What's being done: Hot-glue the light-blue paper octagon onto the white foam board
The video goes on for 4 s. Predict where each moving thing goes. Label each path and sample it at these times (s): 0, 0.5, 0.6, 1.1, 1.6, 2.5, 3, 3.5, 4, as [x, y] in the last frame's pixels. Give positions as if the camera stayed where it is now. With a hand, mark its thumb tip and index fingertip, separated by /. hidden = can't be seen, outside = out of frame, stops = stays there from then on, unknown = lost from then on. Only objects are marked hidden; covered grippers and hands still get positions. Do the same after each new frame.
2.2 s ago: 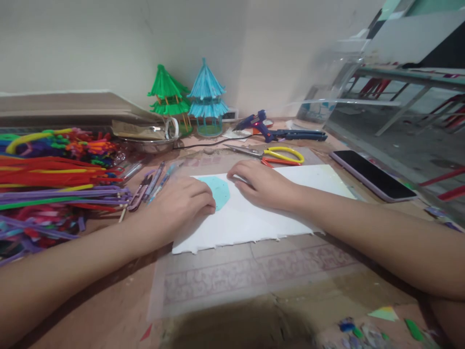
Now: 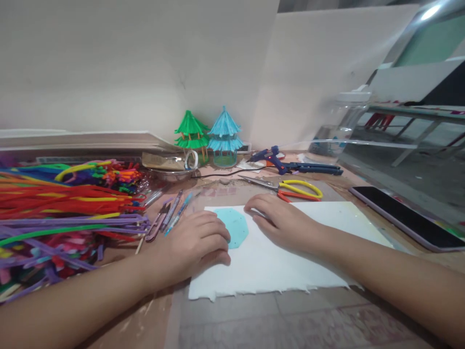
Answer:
left hand: [233, 257]/[225, 254] [222, 246]/[235, 245] [225, 250]/[235, 249] [229, 252]/[221, 244] [230, 264]/[232, 254] [229, 258]/[234, 243] [230, 261]/[235, 247] [227, 258]/[234, 246] [228, 262]/[229, 245]

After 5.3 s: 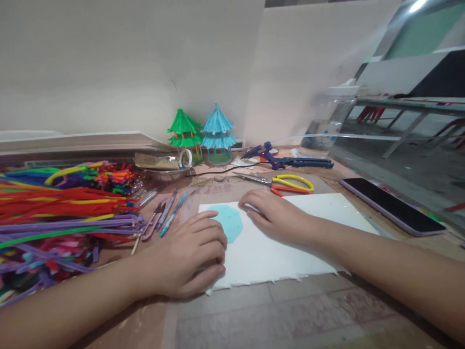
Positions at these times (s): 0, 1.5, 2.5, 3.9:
dark blue hot glue gun: [262, 151] [262, 151] [261, 153] [288, 172]
left hand: [224, 264]/[221, 266] [220, 259]/[208, 262] [224, 258]/[227, 229] [232, 234]/[226, 227]
right hand: [248, 209]/[239, 210] [248, 209]/[238, 209] [266, 165]/[268, 156] [263, 186]/[266, 186]

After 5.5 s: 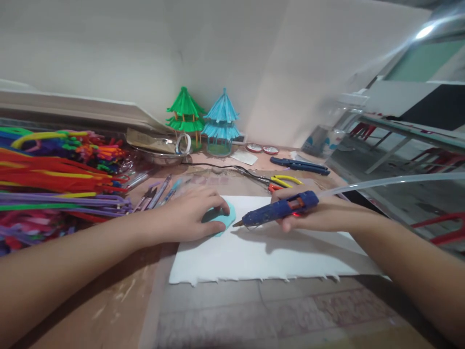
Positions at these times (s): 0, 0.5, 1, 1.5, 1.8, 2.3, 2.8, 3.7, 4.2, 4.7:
dark blue hot glue gun: hidden [270, 218] [263, 222] [263, 225] [266, 224] [270, 218] [272, 209] [284, 189] [268, 133] [258, 146]

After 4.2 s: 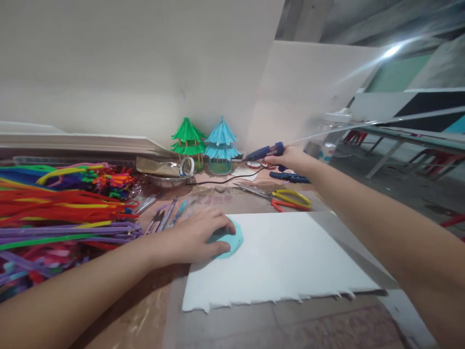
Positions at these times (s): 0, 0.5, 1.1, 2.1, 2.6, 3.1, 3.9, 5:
dark blue hot glue gun: [267, 151] [259, 163] [260, 164] [265, 165] stops
left hand: [224, 245]/[231, 237] [224, 246]/[230, 237] [225, 246]/[231, 237] [216, 223]/[220, 226] [208, 214]/[213, 217] unknown
right hand: [262, 161]/[265, 161] [258, 172]/[262, 173] [261, 174]/[264, 170] [270, 175]/[273, 176] [266, 173]/[269, 172] [268, 180]/[267, 175] [279, 184]/[278, 182] [259, 216]/[254, 221]

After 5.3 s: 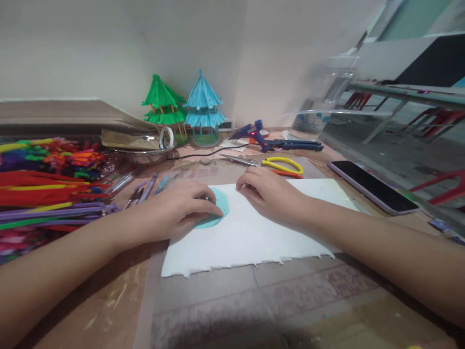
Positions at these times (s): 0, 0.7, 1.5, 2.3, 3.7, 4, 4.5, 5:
left hand: [208, 211]/[220, 217] [206, 213]/[218, 221] [205, 218]/[215, 229] [214, 218]/[213, 218] [220, 215]/[212, 214] [217, 211]/[212, 208] [216, 212]/[226, 217] [216, 211]/[227, 211]

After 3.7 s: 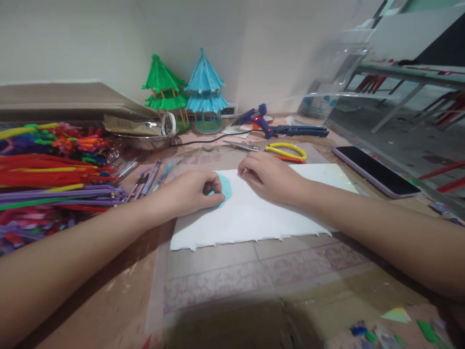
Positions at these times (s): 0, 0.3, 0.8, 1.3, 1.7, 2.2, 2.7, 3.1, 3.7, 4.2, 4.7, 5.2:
left hand: [222, 198]/[214, 198] [218, 194]/[214, 192] [217, 195]/[227, 200] [218, 194]/[228, 195] [215, 187]/[216, 178] [214, 183]/[206, 185] [212, 191]/[208, 192] [217, 187]/[205, 188] [219, 201]/[213, 198] [216, 204]/[213, 200] [217, 204]/[214, 199] [219, 198]/[216, 198]

